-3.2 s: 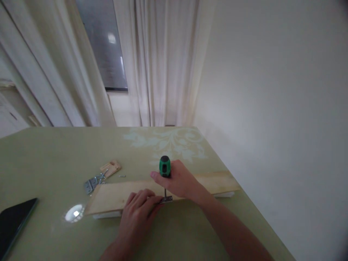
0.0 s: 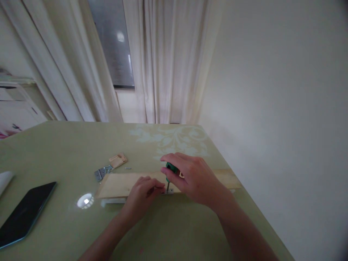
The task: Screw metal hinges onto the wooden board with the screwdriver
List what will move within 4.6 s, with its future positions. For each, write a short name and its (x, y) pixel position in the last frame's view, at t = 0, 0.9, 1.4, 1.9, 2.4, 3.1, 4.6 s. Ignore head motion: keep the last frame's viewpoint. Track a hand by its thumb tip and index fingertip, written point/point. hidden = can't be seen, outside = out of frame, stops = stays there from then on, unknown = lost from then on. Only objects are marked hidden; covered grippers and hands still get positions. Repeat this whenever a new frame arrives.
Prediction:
left hand: (161, 186)/(162, 189) (162, 188)/(164, 183) (162, 188)/(164, 184) (164, 189)/(163, 190) (165, 191)/(166, 188) stops
right hand: (164, 170)/(160, 163) (170, 165)/(167, 153) (167, 169)/(163, 156) (168, 167)/(158, 149) (165, 170)/(156, 153) (164, 173)/(158, 147) (161, 172)/(157, 158)

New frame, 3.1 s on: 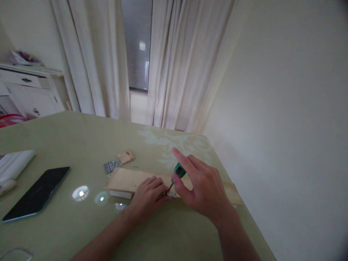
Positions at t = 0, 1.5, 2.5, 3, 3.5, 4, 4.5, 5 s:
right hand: (176, 173)/(173, 150) (174, 172)/(170, 159) (172, 173)/(171, 151) (176, 174)/(170, 154) (179, 174)/(173, 157) (170, 173)/(174, 164) (176, 173)/(170, 160) (179, 172)/(171, 156)

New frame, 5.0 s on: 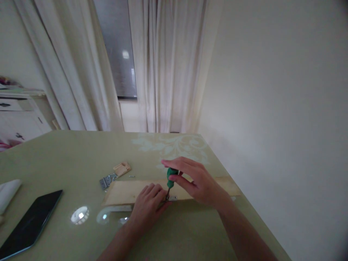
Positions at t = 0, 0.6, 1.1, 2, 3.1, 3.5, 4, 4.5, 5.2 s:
right hand: (172, 177)/(162, 163) (170, 180)/(164, 159) (161, 175)/(167, 160) (172, 179)/(165, 158) (166, 174)/(168, 166) (170, 178)/(160, 169) (175, 176)/(162, 160) (161, 175)/(163, 162) (168, 177)/(168, 167)

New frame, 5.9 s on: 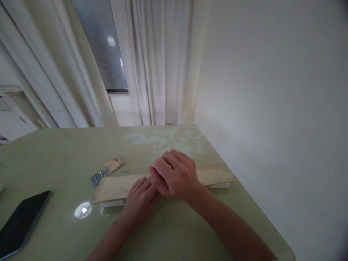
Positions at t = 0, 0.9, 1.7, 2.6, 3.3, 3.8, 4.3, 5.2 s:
green-handled screwdriver: hidden (155, 170) (163, 166) (150, 176) (160, 171) (159, 174) (161, 177) (159, 180)
right hand: (151, 168)/(156, 172) (145, 170)/(145, 161) (155, 165)/(163, 159) (152, 180)/(145, 180) (158, 179)/(159, 162) (162, 178)/(155, 172) (163, 174)/(163, 175) (163, 176)/(164, 176)

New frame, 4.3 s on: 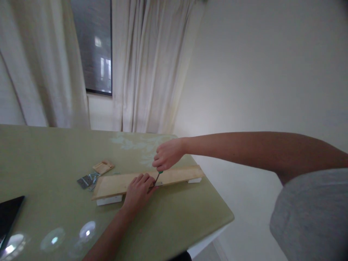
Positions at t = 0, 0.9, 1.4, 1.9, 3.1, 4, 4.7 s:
green-handled screwdriver: (161, 170) (160, 172) (161, 171) (163, 172) (167, 166) (164, 155) (162, 160)
right hand: (163, 167)/(162, 169) (163, 169)/(162, 170) (162, 167)/(164, 167) (164, 174)/(166, 167) (154, 153)/(159, 157) (156, 144)/(154, 159) (156, 150)/(152, 162)

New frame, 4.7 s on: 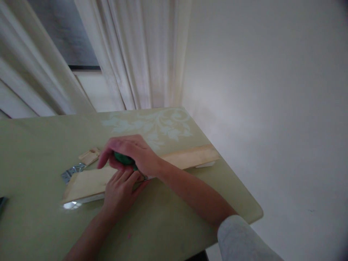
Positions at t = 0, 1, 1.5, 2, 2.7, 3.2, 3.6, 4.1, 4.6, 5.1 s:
green-handled screwdriver: (127, 160) (123, 152) (128, 156) (123, 170) (130, 175) (137, 166) (144, 170) (145, 167) (147, 164) (140, 172)
right hand: (101, 145)/(104, 168) (118, 152)/(120, 143) (117, 149)/(125, 146) (119, 174)/(102, 155) (127, 180)/(127, 170) (133, 171)/(130, 156) (144, 169)/(145, 163) (135, 176)/(133, 177) (151, 167)/(147, 160) (140, 164)/(137, 171)

